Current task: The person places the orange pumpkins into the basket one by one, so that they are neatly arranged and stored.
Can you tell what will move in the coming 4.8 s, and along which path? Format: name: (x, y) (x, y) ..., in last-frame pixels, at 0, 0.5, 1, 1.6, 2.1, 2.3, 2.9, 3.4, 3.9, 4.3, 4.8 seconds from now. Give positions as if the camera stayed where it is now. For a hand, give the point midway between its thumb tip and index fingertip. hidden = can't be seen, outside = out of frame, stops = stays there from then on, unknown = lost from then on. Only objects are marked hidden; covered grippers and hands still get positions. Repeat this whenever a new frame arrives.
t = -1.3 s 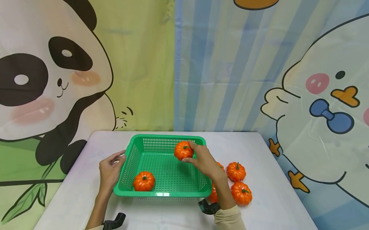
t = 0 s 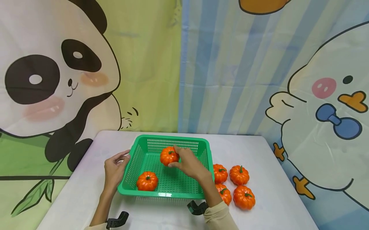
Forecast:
small orange pumpkin: (170, 157) (164, 155) (159, 155) (157, 154) (155, 154) (155, 156) (155, 159) (155, 162) stops
right hand: (168, 156) (161, 157) (157, 160) (155, 159) (154, 160) (153, 159) (153, 159) (153, 161) (153, 163) (153, 164) (153, 167)

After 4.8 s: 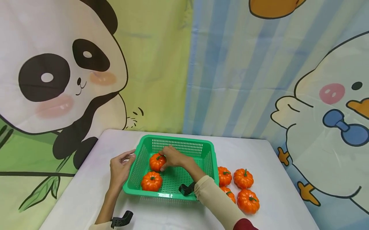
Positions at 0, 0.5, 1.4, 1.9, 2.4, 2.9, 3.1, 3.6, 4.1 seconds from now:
right hand: (157, 167) (158, 164) (172, 154) (185, 153) (197, 152) (211, 151) (216, 152) (226, 156) (224, 162)

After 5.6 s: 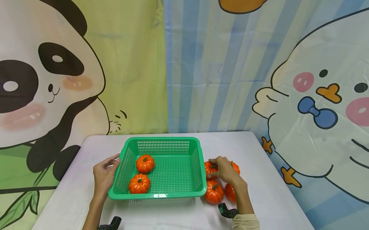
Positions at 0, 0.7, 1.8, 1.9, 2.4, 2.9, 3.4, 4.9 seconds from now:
small orange pumpkin: (210, 170) (211, 169) (214, 166) (214, 166) (216, 165) (217, 165) (217, 163) (213, 160)
right hand: (207, 170) (207, 169) (211, 165) (212, 165) (213, 165) (215, 164) (215, 162) (211, 159)

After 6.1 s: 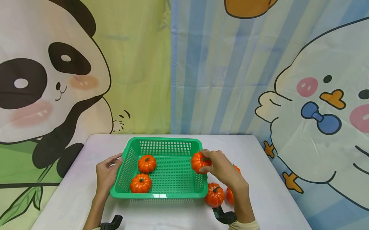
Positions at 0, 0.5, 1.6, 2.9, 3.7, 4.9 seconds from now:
small orange pumpkin: (201, 163) (192, 167) (176, 179) (163, 183) stops
right hand: (196, 167) (187, 169) (170, 182) (160, 191) stops

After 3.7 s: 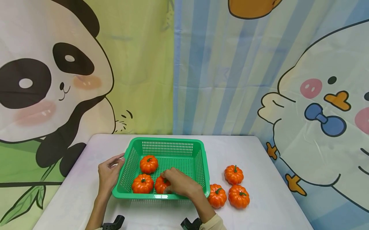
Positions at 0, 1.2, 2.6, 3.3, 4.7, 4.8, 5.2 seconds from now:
right hand: (161, 191) (162, 191) (164, 182) (172, 172) (200, 163) (201, 163) (209, 164)

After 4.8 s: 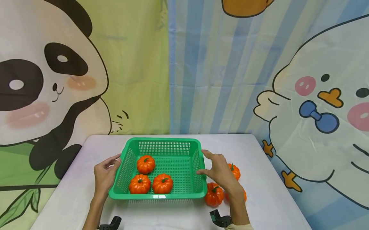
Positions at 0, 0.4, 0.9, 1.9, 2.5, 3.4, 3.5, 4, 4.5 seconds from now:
right hand: (198, 162) (206, 163) (216, 164) (227, 167) (229, 170) (229, 172) (229, 172) (229, 171) (229, 169)

